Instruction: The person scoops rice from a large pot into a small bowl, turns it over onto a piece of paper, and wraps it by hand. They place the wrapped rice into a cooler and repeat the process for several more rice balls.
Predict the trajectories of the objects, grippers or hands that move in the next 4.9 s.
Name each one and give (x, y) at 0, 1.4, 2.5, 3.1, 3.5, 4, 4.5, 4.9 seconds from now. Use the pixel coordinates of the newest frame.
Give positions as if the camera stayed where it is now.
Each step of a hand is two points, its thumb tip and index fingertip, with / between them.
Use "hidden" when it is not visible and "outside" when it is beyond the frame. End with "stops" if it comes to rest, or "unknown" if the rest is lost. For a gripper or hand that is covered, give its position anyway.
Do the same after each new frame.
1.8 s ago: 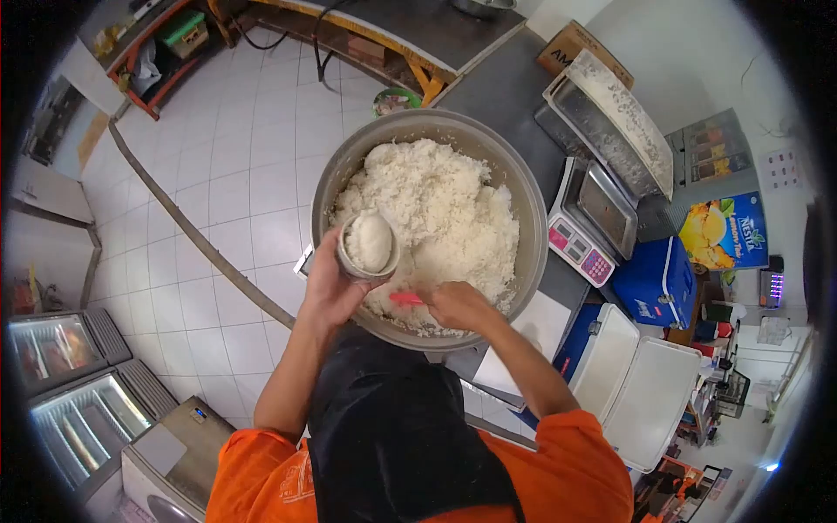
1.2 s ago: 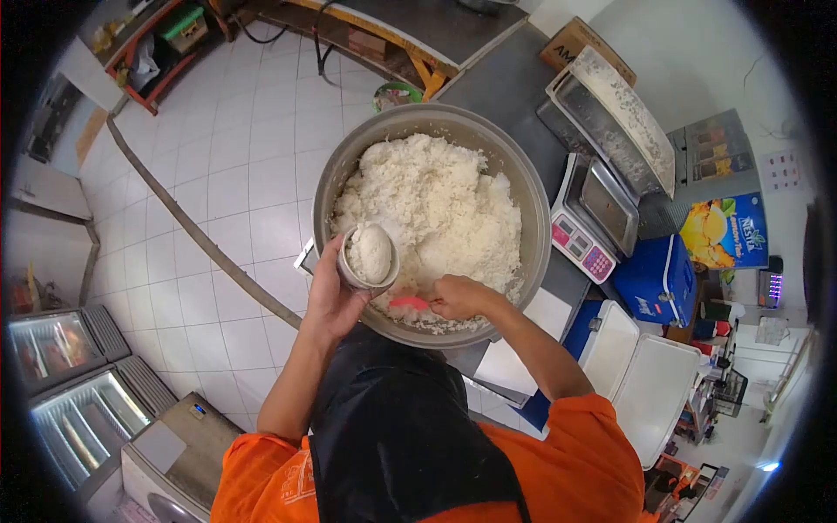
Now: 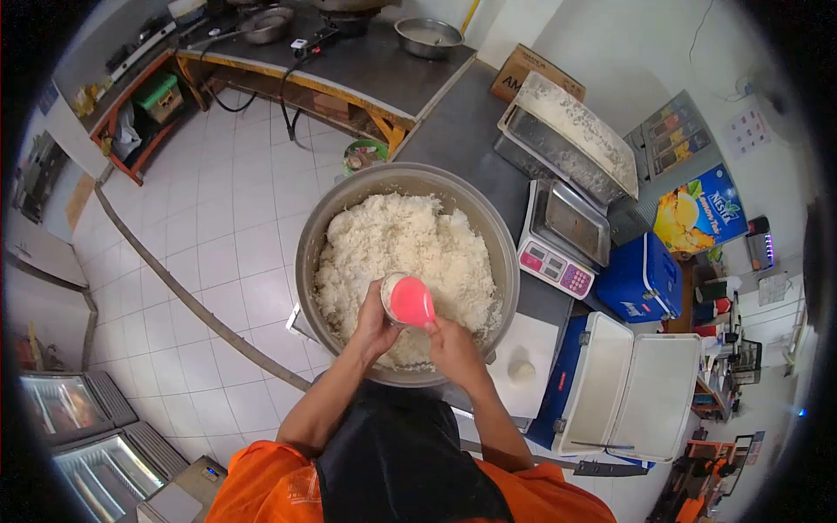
pink rice paddle: (413, 303) (436, 335) stops
small metal cup: (396, 297) (483, 402) (468, 365) stops
left hand: (383, 280)/(405, 279) (447, 407)/(453, 422) (516, 404)/(507, 388) (523, 408)/(507, 391) (518, 383)/(517, 381) (518, 374)/(511, 357) (525, 396)/(533, 383) (527, 393)/(532, 378)
right hand: (431, 328)/(429, 321) (461, 412)/(515, 388) (527, 400)/(528, 397) (529, 391)/(528, 392) (546, 396)/(548, 386) (538, 368)/(538, 369) (551, 355)/(550, 346) (542, 354)/(541, 343)

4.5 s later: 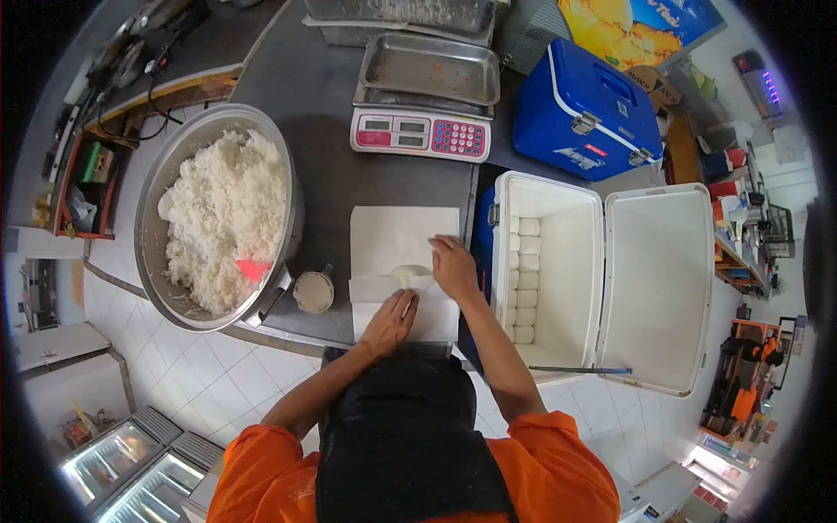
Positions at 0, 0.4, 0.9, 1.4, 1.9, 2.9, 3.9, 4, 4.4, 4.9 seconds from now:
molded rice ball: (409, 277) (409, 277) (409, 277) (409, 277) (410, 281) (408, 280) (407, 283) (415, 289) (482, 329) (489, 305)
white wrapping paper sheet: (407, 268) (402, 266) (401, 265) (403, 277) (410, 273) (409, 283) (397, 281) (403, 287) (500, 335) (513, 304)
left hand: (411, 316)/(416, 297) (409, 311)/(411, 290) (410, 312)/(411, 290) (402, 309)/(406, 291) (401, 301)/(407, 282) (384, 278)/(380, 256) (388, 312)/(388, 276) (396, 313)/(397, 278) (481, 316)/(483, 317) (439, 322)/(430, 309)
right hand: (437, 252)/(434, 239) (425, 252)/(422, 238) (414, 243)/(419, 236) (417, 295)/(415, 283) (416, 304)/(415, 292) (432, 286)/(435, 282) (392, 288)/(417, 273) (396, 295)/(421, 277) (477, 346)/(509, 321) (497, 318)/(496, 297)

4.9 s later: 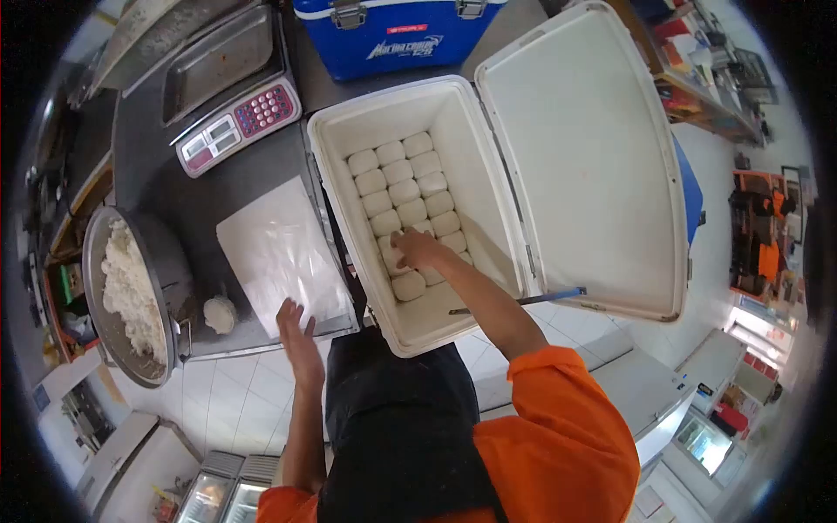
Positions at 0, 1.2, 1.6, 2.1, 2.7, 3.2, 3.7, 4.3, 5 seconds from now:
pink rice paddle: (167, 322) (167, 322) (167, 322) (167, 322) (167, 322) (165, 327) (124, 272) (142, 283) (153, 339)
small metal cup: (220, 314) (219, 316) (228, 326) (285, 263) (241, 377) (190, 394) (163, 382) stops
molded rice ball: hidden (243, 304) (261, 306) (272, 290) (287, 269) stops
left hand: (293, 313)/(291, 298) (228, 354)/(234, 346) (208, 317)/(229, 310) (297, 281)/(285, 261) (220, 378)/(224, 369) (172, 403)/(179, 391) (144, 387)/(152, 374) stops
right hand: (402, 265)/(395, 241) (230, 340)/(207, 297) (226, 353)/(218, 296) (324, 350)/(358, 316) (216, 340)/(214, 334) (153, 327)/(156, 320) (118, 289)/(125, 281) (143, 310)/(146, 301) (141, 342)/(146, 335)

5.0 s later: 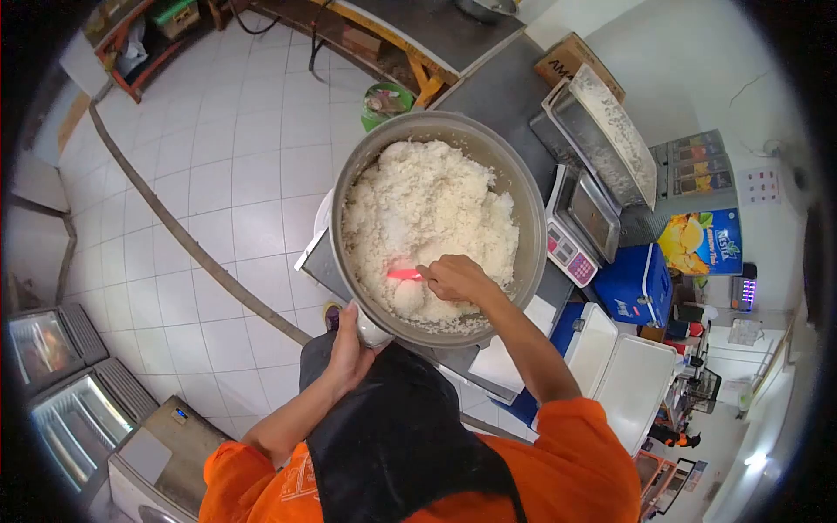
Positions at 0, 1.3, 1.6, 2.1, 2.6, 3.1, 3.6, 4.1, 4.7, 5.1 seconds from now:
pink rice paddle: (405, 275) (437, 270) (418, 284) (416, 290) (436, 289) (441, 264) (436, 301) (460, 275) (444, 255) (450, 250)
small metal cup: (370, 328) (352, 335) (382, 335) (381, 334) (350, 327) (433, 265) (408, 251) (388, 258) (439, 259) (435, 247)
left hand: (352, 303)/(376, 297) (326, 321)/(348, 312) (361, 311)/(384, 307) (361, 312)/(380, 306) (324, 318)/(338, 305) (418, 239)/(439, 242) (386, 228)/(410, 221) (359, 236)/(383, 229) (433, 237)/(448, 240) (420, 225)/(443, 226)
right hand: (434, 277)/(429, 273) (452, 277)/(446, 266) (450, 285)/(437, 274) (446, 285)/(445, 281) (456, 294)/(445, 297) (468, 290)/(462, 266) (462, 305)/(459, 301) (485, 281)/(470, 282) (470, 293)/(467, 265) (472, 272)/(467, 273)

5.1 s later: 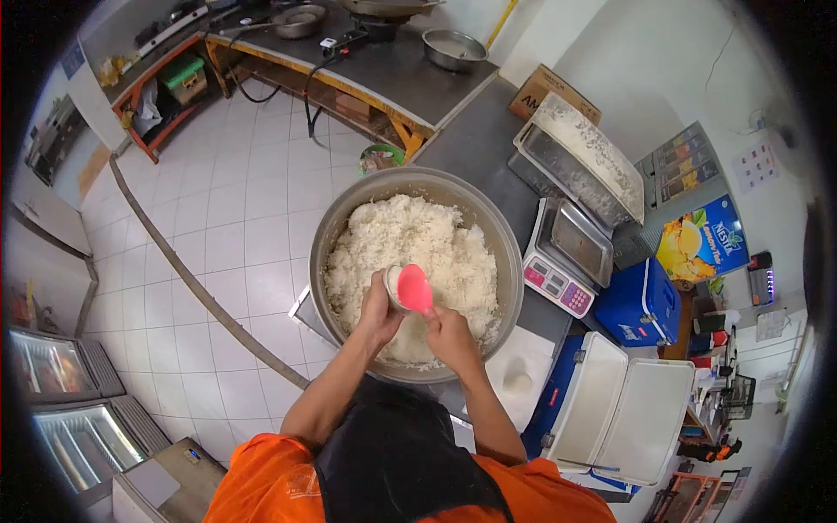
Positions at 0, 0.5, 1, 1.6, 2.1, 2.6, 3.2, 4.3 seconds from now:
pink rice paddle: (415, 290) (426, 283) (439, 275) (385, 329) (435, 328) (452, 265) (417, 298) (423, 327)
small metal cup: (399, 288) (395, 289) (369, 278) (328, 271) (345, 280) (395, 291) (405, 306) (381, 300)
left hand: (383, 269)/(405, 269) (378, 270)/(400, 269) (349, 265)/(370, 254) (310, 263)/(331, 250) (324, 270)/(345, 260) (377, 271)/(398, 268) (395, 281)/(410, 282) (361, 283)/(384, 278)
right hand: (431, 307)/(430, 310) (444, 298)/(438, 306) (453, 299)/(438, 313) (409, 337)/(408, 328) (459, 325)/(447, 320) (467, 294)/(463, 288) (433, 318)/(434, 322) (434, 337)/(463, 303)

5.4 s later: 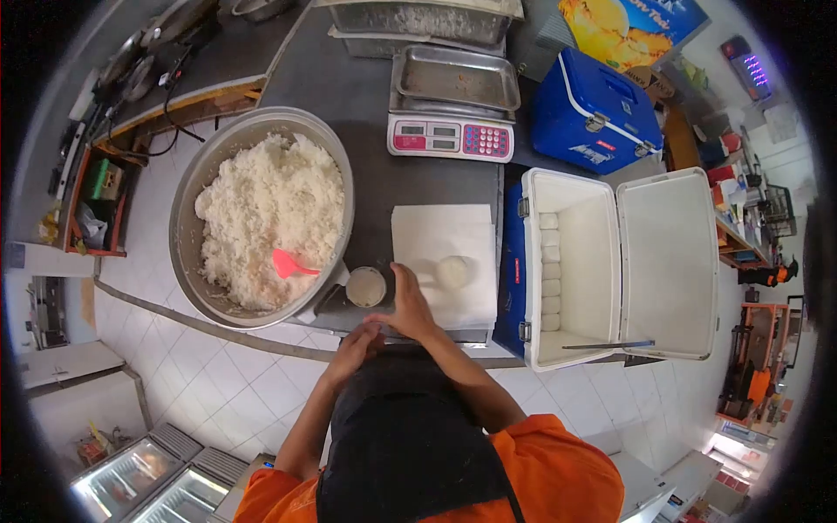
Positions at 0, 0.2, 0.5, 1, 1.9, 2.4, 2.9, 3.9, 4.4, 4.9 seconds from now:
left hand: (372, 328)/(382, 332) (394, 317)/(388, 309) (427, 331)/(420, 318) (439, 322)/(435, 300) (421, 269)/(421, 258) (453, 297)/(457, 278) (452, 291)/(455, 272) (434, 294)/(433, 277) (434, 255)/(435, 245) (435, 294)/(436, 271)
right hand: (374, 304)/(396, 265) (458, 287)/(469, 279) (471, 300)/(474, 293) (477, 291)/(477, 292) (474, 264)/(475, 262) (471, 245)/(470, 245) (456, 247)/(459, 240) (468, 291)/(470, 284) (486, 256)/(489, 248) (448, 296)/(467, 266)

